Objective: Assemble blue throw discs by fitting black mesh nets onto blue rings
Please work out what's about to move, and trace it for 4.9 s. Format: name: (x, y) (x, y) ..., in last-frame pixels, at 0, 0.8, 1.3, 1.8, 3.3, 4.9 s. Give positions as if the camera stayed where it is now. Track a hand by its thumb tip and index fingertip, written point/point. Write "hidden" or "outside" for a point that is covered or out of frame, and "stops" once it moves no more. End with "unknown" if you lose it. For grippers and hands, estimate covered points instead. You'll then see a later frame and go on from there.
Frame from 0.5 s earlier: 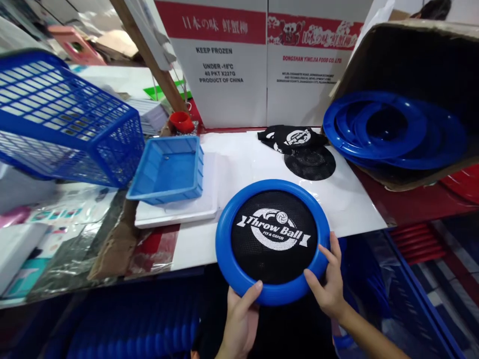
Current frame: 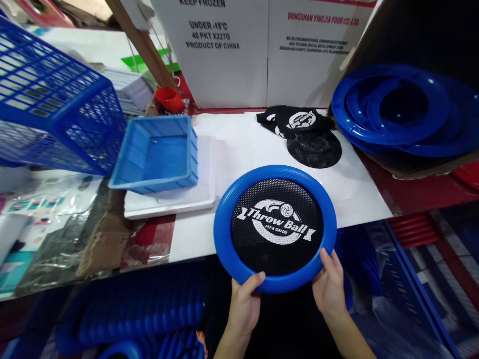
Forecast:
blue throw disc with black mesh: (275, 227) (274, 227) (275, 227) (277, 228) (275, 229) (279, 285)
left hand: (264, 269)/(250, 252) (261, 271)/(246, 250) (260, 273)/(248, 252) (258, 274)/(247, 253) (257, 276)/(246, 264) unknown
right hand: (320, 246)/(316, 234) (330, 240)/(319, 236) (328, 240)/(319, 233) (328, 242)/(323, 234) (325, 241)/(335, 224) (332, 264)/(326, 243)

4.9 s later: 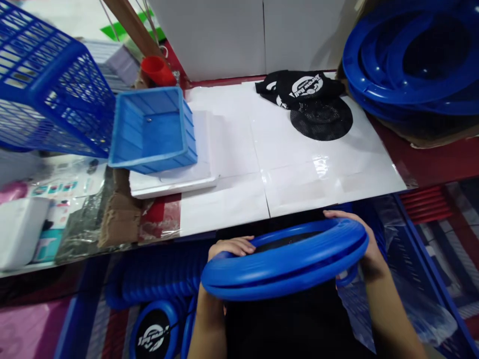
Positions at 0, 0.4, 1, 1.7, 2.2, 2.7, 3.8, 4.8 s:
blue throw disc with black mesh: (284, 255) (274, 255) (290, 254) (279, 262) (283, 258) (299, 260) (305, 262) (289, 254)
right hand: (337, 236)/(332, 217) (330, 257)/(316, 225) (323, 261)/(302, 243) (312, 300)/(295, 260) (314, 280)/(303, 257) (330, 277)/(315, 245) (335, 284)/(320, 250) (332, 263)/(323, 250)

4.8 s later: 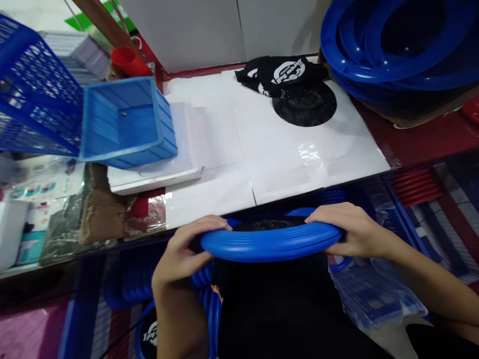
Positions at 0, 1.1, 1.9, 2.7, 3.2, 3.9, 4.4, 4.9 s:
blue throw disc with black mesh: (271, 236) (285, 248) (273, 242) (264, 246) (267, 245) (269, 246) (282, 216) (277, 237)
left hand: (223, 249)/(229, 227) (253, 277)/(269, 238) (251, 264)/(256, 239) (259, 273)/(257, 243) (272, 264)/(269, 241) (259, 268)/(259, 241) (246, 235)/(240, 222) (271, 249)/(275, 230)
right hand: (312, 241)/(304, 229) (320, 273)/(300, 232) (297, 262)/(290, 235) (289, 269)/(279, 237) (278, 261)/(272, 240) (294, 272)/(281, 236) (332, 204)/(323, 190) (303, 242)/(289, 224)

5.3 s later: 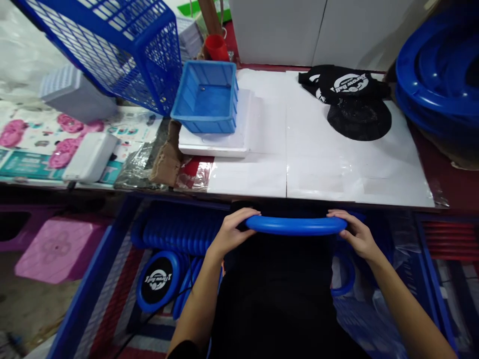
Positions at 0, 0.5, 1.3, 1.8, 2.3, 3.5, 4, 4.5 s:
blue throw disc with black mesh: (295, 224) (298, 230) (300, 235) (298, 237) (297, 234) (287, 230) (283, 239) (139, 289)
left hand: (259, 226)/(260, 215) (271, 235)/(273, 217) (284, 252)/(286, 224) (282, 251)/(294, 230) (258, 256)/(266, 220) (223, 248)/(226, 223) (247, 282)/(219, 254) outside/(47, 302)
right hand: (339, 232)/(331, 215) (330, 237)/(325, 218) (321, 259)/(319, 226) (312, 257)/(312, 234) (349, 254)/(336, 222) (337, 220)/(332, 209) (321, 214)/(314, 202) (211, 261)/(187, 253)

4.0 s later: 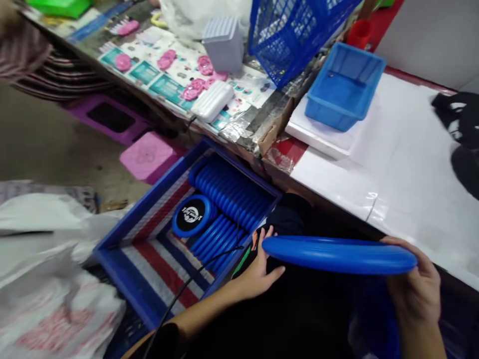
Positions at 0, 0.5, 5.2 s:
blue throw disc with black mesh: (338, 255) (231, 232) hidden
left hand: (285, 271)/(272, 232) (133, 247)/(166, 202) unknown
right hand: (405, 260)/(400, 243) (287, 243)/(286, 228) unknown

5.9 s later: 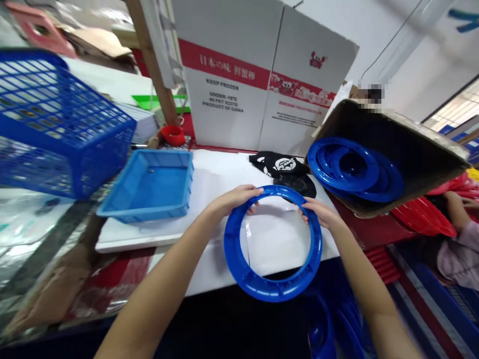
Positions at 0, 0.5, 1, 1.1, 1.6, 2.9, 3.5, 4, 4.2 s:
blue plastic ring: (273, 242) (265, 249) (267, 246) stops
black mesh net with white logo: (296, 185) (293, 187) (296, 199) (297, 203) (292, 220) (267, 244) (269, 209) (279, 225) (274, 222)
left hand: (268, 187)/(263, 196) (259, 198)/(254, 197) (270, 215)/(273, 193) (283, 217)/(282, 189) (285, 218)/(279, 195) (256, 225)/(266, 226) (252, 203)/(256, 200) (255, 195)/(264, 197) (261, 191)/(263, 192)
right hand: (300, 207)/(299, 205) (291, 191)/(294, 187) unknown

